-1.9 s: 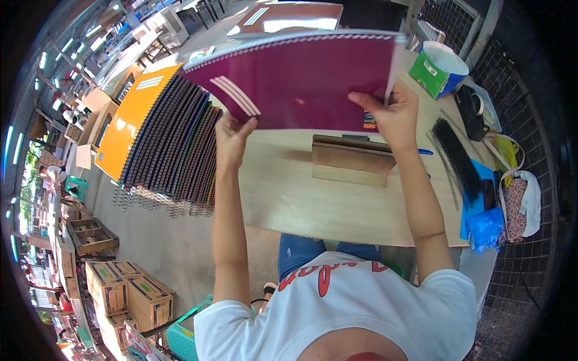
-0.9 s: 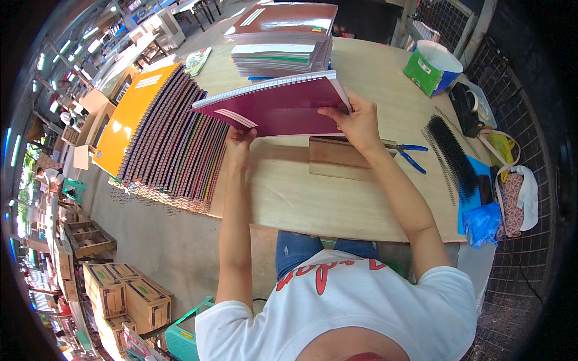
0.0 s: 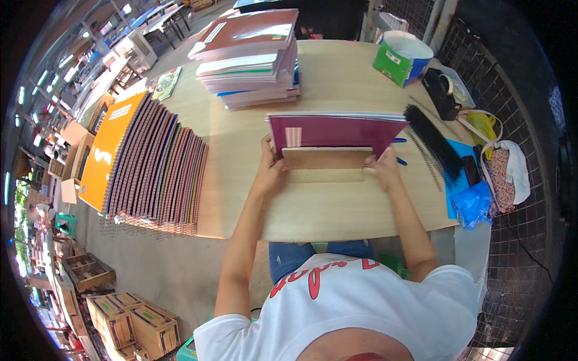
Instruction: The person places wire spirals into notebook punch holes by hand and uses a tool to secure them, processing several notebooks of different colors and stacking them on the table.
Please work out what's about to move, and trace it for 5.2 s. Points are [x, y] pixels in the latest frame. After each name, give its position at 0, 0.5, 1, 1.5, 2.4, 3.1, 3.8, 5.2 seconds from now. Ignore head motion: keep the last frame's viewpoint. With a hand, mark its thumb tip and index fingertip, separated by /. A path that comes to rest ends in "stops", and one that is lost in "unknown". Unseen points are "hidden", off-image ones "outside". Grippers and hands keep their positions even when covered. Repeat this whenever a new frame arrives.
purple notebook: [334, 134] [306, 144] [292, 146] [297, 142] [300, 161] [298, 156] stops
black wire spiral: [425, 158] [425, 158] [424, 151] [418, 144] [435, 155] [405, 151] [405, 145] [413, 149]
left hand: [285, 164]/[280, 133] [251, 172]/[210, 157] [355, 131]/[360, 121] [370, 129]/[368, 122] [353, 172]/[364, 169] [360, 155]/[365, 150] [366, 148]/[363, 142] [365, 149]/[363, 144]
right hand: [363, 154]/[372, 135] [374, 150]/[381, 135] [415, 139]/[417, 134] [417, 137]/[420, 130] [389, 162]/[382, 155] [384, 165]/[381, 156] [383, 151]/[382, 149] [376, 156]/[379, 147]

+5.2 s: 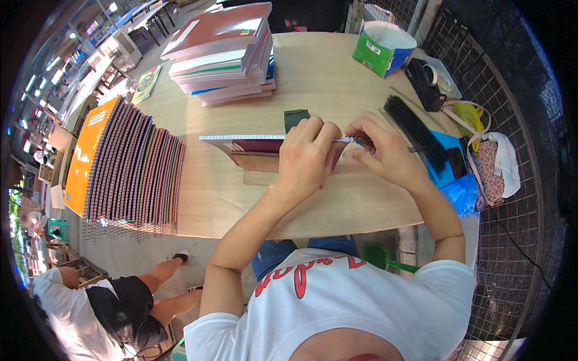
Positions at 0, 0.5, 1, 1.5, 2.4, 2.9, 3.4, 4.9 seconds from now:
purple notebook: [269, 148] [269, 146] [271, 149] [261, 143] [293, 144] [291, 154] stops
black wire spiral: [384, 144] [395, 147] [381, 163] [389, 162] [372, 153] [350, 153] [328, 146] [307, 138]
dark green rubber pad: [296, 118] [296, 118] [296, 118] [363, 138] [338, 126] [341, 128] [295, 130] [269, 109]
left hand: [338, 143]/[334, 138] [341, 142]/[339, 134] [352, 158]/[342, 151] [332, 158]/[320, 146] [317, 152]/[291, 115] [289, 145]/[262, 133] [288, 145]/[260, 127] [228, 129]/[216, 117]
right hand: [349, 151]/[353, 142] [345, 149]/[348, 131] [314, 133]/[304, 112] [372, 141]/[351, 144] [334, 119]/[330, 123] [332, 124]/[330, 130] [306, 124]/[298, 125] [259, 113]/[265, 117]

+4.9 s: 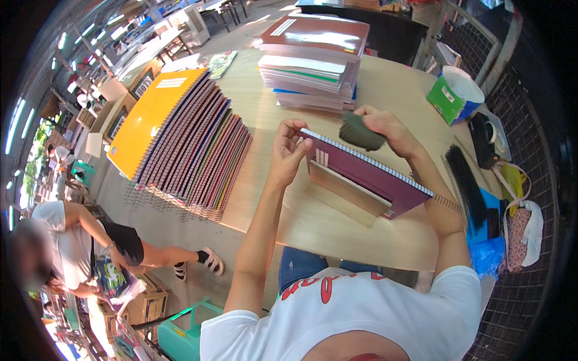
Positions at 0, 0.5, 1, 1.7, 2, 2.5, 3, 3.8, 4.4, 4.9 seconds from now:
purple notebook: [366, 176] [365, 176] [367, 178] [348, 205] [359, 199] [367, 191] [367, 187] [368, 230] [414, 134] [406, 137]
black wire spiral: [387, 170] [376, 166] [379, 170] [368, 180] [367, 178] [374, 173] [374, 171] [397, 197] [443, 125] [428, 132]
dark green rubber pad: [361, 133] [340, 122] [359, 149] stops
blue-handled pliers: [433, 187] [433, 187] [433, 187] [410, 150] [394, 127] [337, 103] [347, 137] [432, 194] stops
left hand: [314, 139]/[303, 123] [311, 143]/[301, 133] [313, 132]/[314, 128] [341, 136]/[334, 137] [334, 141]/[330, 138] [335, 147]/[328, 130] [336, 148]/[319, 121] [389, 159]/[395, 154] [266, 37]/[246, 37] [267, 37]/[260, 43]
right hand: [352, 134]/[351, 138] [334, 113]/[334, 126] [390, 165]/[393, 145] [448, 132]/[448, 119] [407, 137]/[392, 103] [342, 127]/[334, 121] [353, 147]/[353, 130] [439, 184]/[442, 164] [436, 140]/[438, 139] [455, 167]/[470, 170]

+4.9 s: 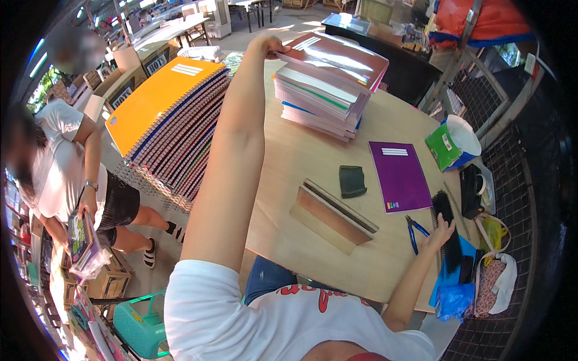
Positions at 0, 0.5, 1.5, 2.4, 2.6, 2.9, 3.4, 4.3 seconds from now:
brown notebook: [336, 60] [342, 42] [309, 143] [301, 149] [343, 186] [355, 198] [339, 192] [331, 178]
left hand: [293, 49]/[283, 53] outside [273, 149]/[276, 138] [266, 158]/[269, 144] [292, 189]/[300, 173] [297, 200]/[309, 172] [294, 160]/[295, 152] [408, 218]/[405, 208]
right hand: [439, 213]/[453, 218] [429, 169]/[449, 152] [339, 174]/[341, 165] [329, 181]/[334, 172] [366, 213]/[376, 196] [361, 232]/[379, 211] [397, 205]/[398, 191] [439, 226]/[445, 225]

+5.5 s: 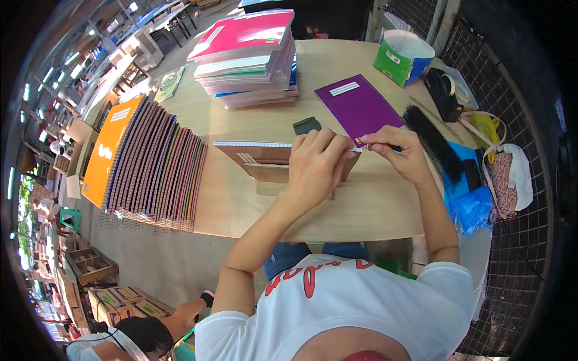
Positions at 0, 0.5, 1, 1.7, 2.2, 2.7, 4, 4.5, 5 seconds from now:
brown notebook: [278, 156] [282, 174] [283, 174] [279, 164] [279, 162] [277, 164] [272, 154] [274, 158] [295, 165]
black wire spiral: [393, 147] [386, 178] [381, 183] [372, 162] [370, 162] [387, 162] [395, 175] [399, 173] [376, 172]
dark green rubber pad: [306, 126] [306, 126] [306, 126] [306, 126] [306, 126] [306, 126] [361, 150] [345, 141] [335, 131]
left hand: [351, 154]/[348, 147] [338, 194]/[350, 186] [340, 197]/[348, 188] [346, 167]/[346, 158] [343, 167]/[344, 160] [357, 167]/[349, 161] [345, 173]/[331, 132] [349, 175]/[329, 125] [307, 165]/[289, 148]
right hand: [373, 145]/[366, 136] [372, 182]/[366, 175] [371, 187]/[362, 184] [367, 170]/[369, 160] [355, 170]/[357, 156] [336, 159]/[326, 142] [366, 162]/[353, 148] [351, 152]/[353, 134] [345, 147]/[327, 139]

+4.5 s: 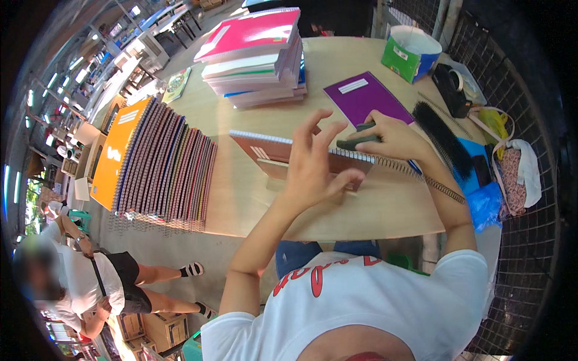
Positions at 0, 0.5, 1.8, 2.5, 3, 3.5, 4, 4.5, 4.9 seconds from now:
brown notebook: [287, 157] [308, 164] [310, 159] [311, 160] [313, 157] [317, 157] [310, 163] [314, 157] [319, 159]
black wire spiral: [411, 171] [389, 171] [364, 161] [342, 156] [331, 157] [328, 153] [321, 152] [323, 144] [326, 144]
dark green rubber pad: [358, 139] [347, 130] [307, 133] [290, 128] [272, 123] [282, 125] [291, 135] [291, 135] hidden
blue-handled pliers: [414, 167] [414, 167] [414, 167] [414, 167] [414, 167] [414, 167] [406, 153] [158, 146] [109, 169]
left hand: [363, 173]/[342, 124] [320, 163]/[302, 147] [286, 145]/[246, 129] [289, 153]/[240, 129] [251, 140]/[244, 135] [254, 137]/[244, 131] [234, 140]/[243, 132] [251, 132]/[244, 114] [252, 132]/[242, 114]
right hand: [363, 150]/[365, 132] [359, 146]/[340, 137] [315, 141]/[315, 131] [296, 141]/[297, 127] [284, 137]/[283, 119] [280, 141]/[281, 134] [410, 164]/[417, 149] [272, 113]/[256, 107] [245, 118]/[240, 117]

